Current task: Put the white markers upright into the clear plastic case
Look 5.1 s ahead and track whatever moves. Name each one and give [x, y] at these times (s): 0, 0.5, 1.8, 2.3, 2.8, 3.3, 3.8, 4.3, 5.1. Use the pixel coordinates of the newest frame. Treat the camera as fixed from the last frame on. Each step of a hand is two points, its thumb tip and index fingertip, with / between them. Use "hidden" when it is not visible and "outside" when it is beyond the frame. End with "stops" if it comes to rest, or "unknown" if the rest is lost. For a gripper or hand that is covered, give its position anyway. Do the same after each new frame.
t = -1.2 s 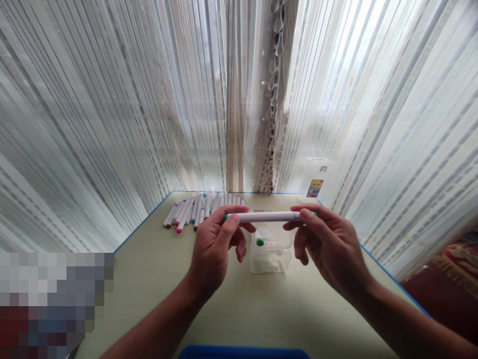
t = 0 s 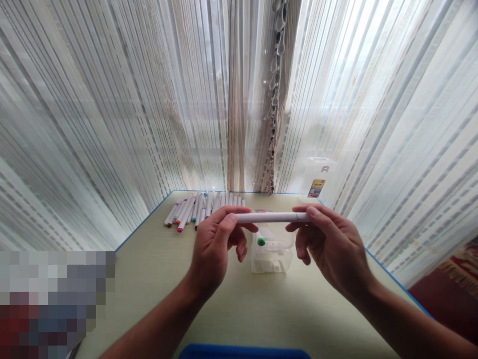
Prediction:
left hand: [239, 215]/[251, 214] [233, 211]/[246, 212] [237, 212]/[245, 210] [253, 219]/[250, 218] [235, 210]/[247, 209] [245, 214]/[248, 214] [252, 219]/[251, 218] [240, 211]/[247, 211] [241, 212]/[241, 208]
right hand: [307, 207]/[294, 212] [311, 207]/[294, 209] [305, 210]/[298, 212] [298, 215]/[296, 217] [316, 205]/[295, 210] [318, 202]/[296, 211] [296, 217]/[297, 216] [311, 207]/[296, 210] [317, 205]/[302, 218]

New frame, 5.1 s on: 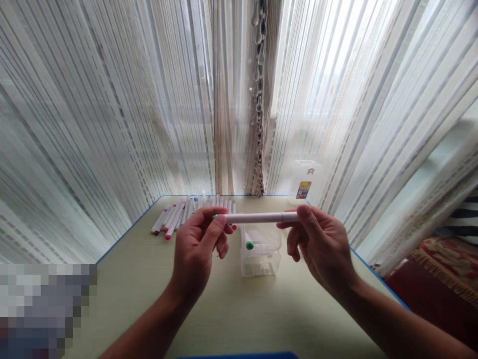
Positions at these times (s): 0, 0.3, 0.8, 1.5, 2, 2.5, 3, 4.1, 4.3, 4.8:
left hand: [227, 216]/[227, 213] [235, 220]/[230, 215] [229, 217]/[229, 218] [229, 215]/[227, 222] [227, 214]/[227, 215] [226, 214]/[227, 214] [229, 216]/[225, 210] [230, 218]/[232, 215] [230, 215]/[230, 217] [229, 215]/[229, 210]
right hand: [299, 207]/[287, 220] [302, 206]/[290, 226] [292, 210]/[286, 215] [293, 211]/[289, 225] [291, 208]/[286, 218] [289, 213]/[283, 208] [290, 210]/[286, 206] [300, 202]/[297, 213] [298, 204]/[297, 216] [295, 203]/[295, 209]

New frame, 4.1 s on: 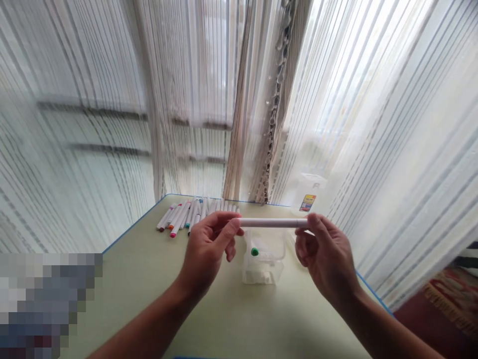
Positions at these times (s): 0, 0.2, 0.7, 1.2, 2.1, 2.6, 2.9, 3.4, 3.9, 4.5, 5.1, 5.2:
white marker with green ends: [273, 222] [272, 222] [271, 220] [273, 218] [275, 223] [273, 227] [270, 233] [272, 233] [274, 221] [271, 221] [271, 220] [268, 225]
left hand: [243, 221]/[242, 219] [242, 219]/[240, 221] [241, 219]/[240, 214] [246, 224]/[244, 216] [254, 234]/[250, 223] [241, 221]/[239, 218] [242, 223]/[240, 220] [243, 223]/[240, 218] [255, 244]/[252, 225] [252, 239]/[248, 224] [239, 220]/[238, 219] [238, 221]/[237, 219]
right hand: [310, 213]/[305, 224] [309, 215]/[305, 227] [305, 214]/[303, 219] [303, 215]/[302, 212] [298, 215]/[299, 213] [296, 235]/[306, 229] [287, 251]/[301, 240] [292, 247]/[302, 237] [301, 213]/[295, 216] [302, 213]/[297, 216] [298, 221]/[299, 219] [292, 230]/[297, 226]

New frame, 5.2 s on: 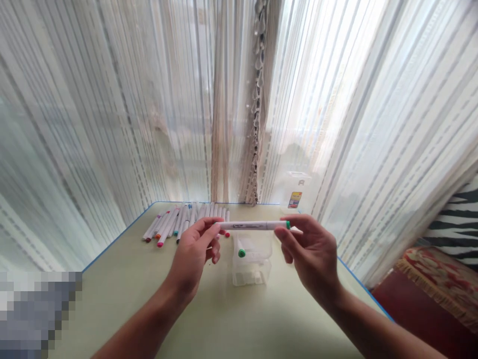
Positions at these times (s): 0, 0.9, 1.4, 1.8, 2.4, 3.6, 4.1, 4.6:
left hand: [224, 224]/[224, 223] [225, 226]/[220, 221] [239, 239]/[234, 229] [234, 233]/[228, 226] [233, 226]/[224, 217] [221, 218]/[217, 234] [217, 218]/[215, 238] [210, 218]/[217, 230]
right hand: [276, 229]/[281, 225] [282, 219]/[283, 217] [280, 214]/[279, 213] [283, 214]/[283, 212] [276, 236]/[281, 229] [283, 221]/[280, 226] [284, 218]/[284, 230] [289, 214]/[287, 228]

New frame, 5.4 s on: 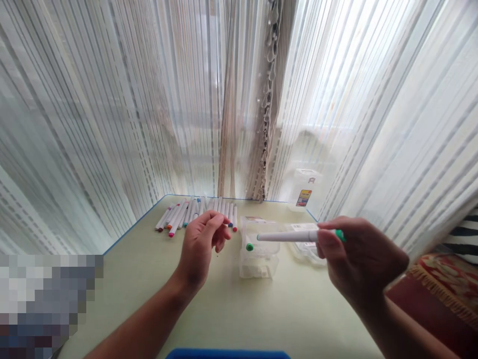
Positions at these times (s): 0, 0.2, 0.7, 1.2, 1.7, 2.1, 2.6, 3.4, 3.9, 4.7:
white marker with green ends: [299, 236] [282, 242] [262, 243] [256, 239] stops
right hand: [310, 233]/[318, 231] [287, 245]/[290, 242] [258, 253]/[261, 245] [254, 253]/[252, 244] [261, 248]/[251, 245] [261, 254]/[253, 236] [262, 254]/[253, 236] [261, 253]/[252, 238] [261, 251]/[251, 244] [263, 247]/[252, 244]

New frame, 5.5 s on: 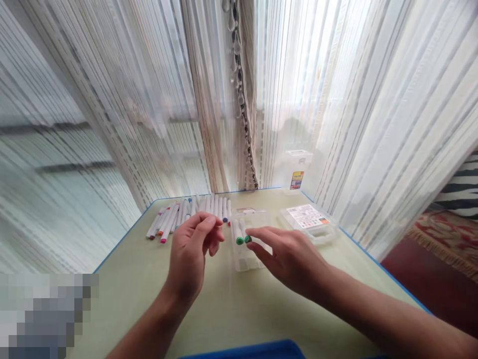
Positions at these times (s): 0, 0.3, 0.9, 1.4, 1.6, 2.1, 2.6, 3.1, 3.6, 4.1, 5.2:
white marker with dark blue ends: [225, 208] [225, 208] [225, 208] [225, 208] [225, 208] [225, 208] [225, 208] [225, 208] [225, 208] [233, 212] [240, 181]
left hand: [217, 217]/[221, 227] [217, 217]/[220, 226] [217, 217]/[222, 226] [217, 217]/[221, 227] [215, 218]/[220, 227] [212, 228]/[214, 226] [224, 221]/[223, 219] [229, 216]/[228, 215] [231, 221]/[229, 220] [227, 217]/[226, 218] [221, 190]/[225, 189]
right hand: [250, 245]/[245, 237] [252, 244]/[244, 237] [250, 245]/[243, 237] [251, 246]/[244, 232] [263, 239]/[255, 232] [284, 200]/[281, 215] [270, 208]/[271, 223] [268, 209]/[276, 228] [269, 210]/[275, 230] [269, 211]/[276, 231] [284, 195]/[277, 206]

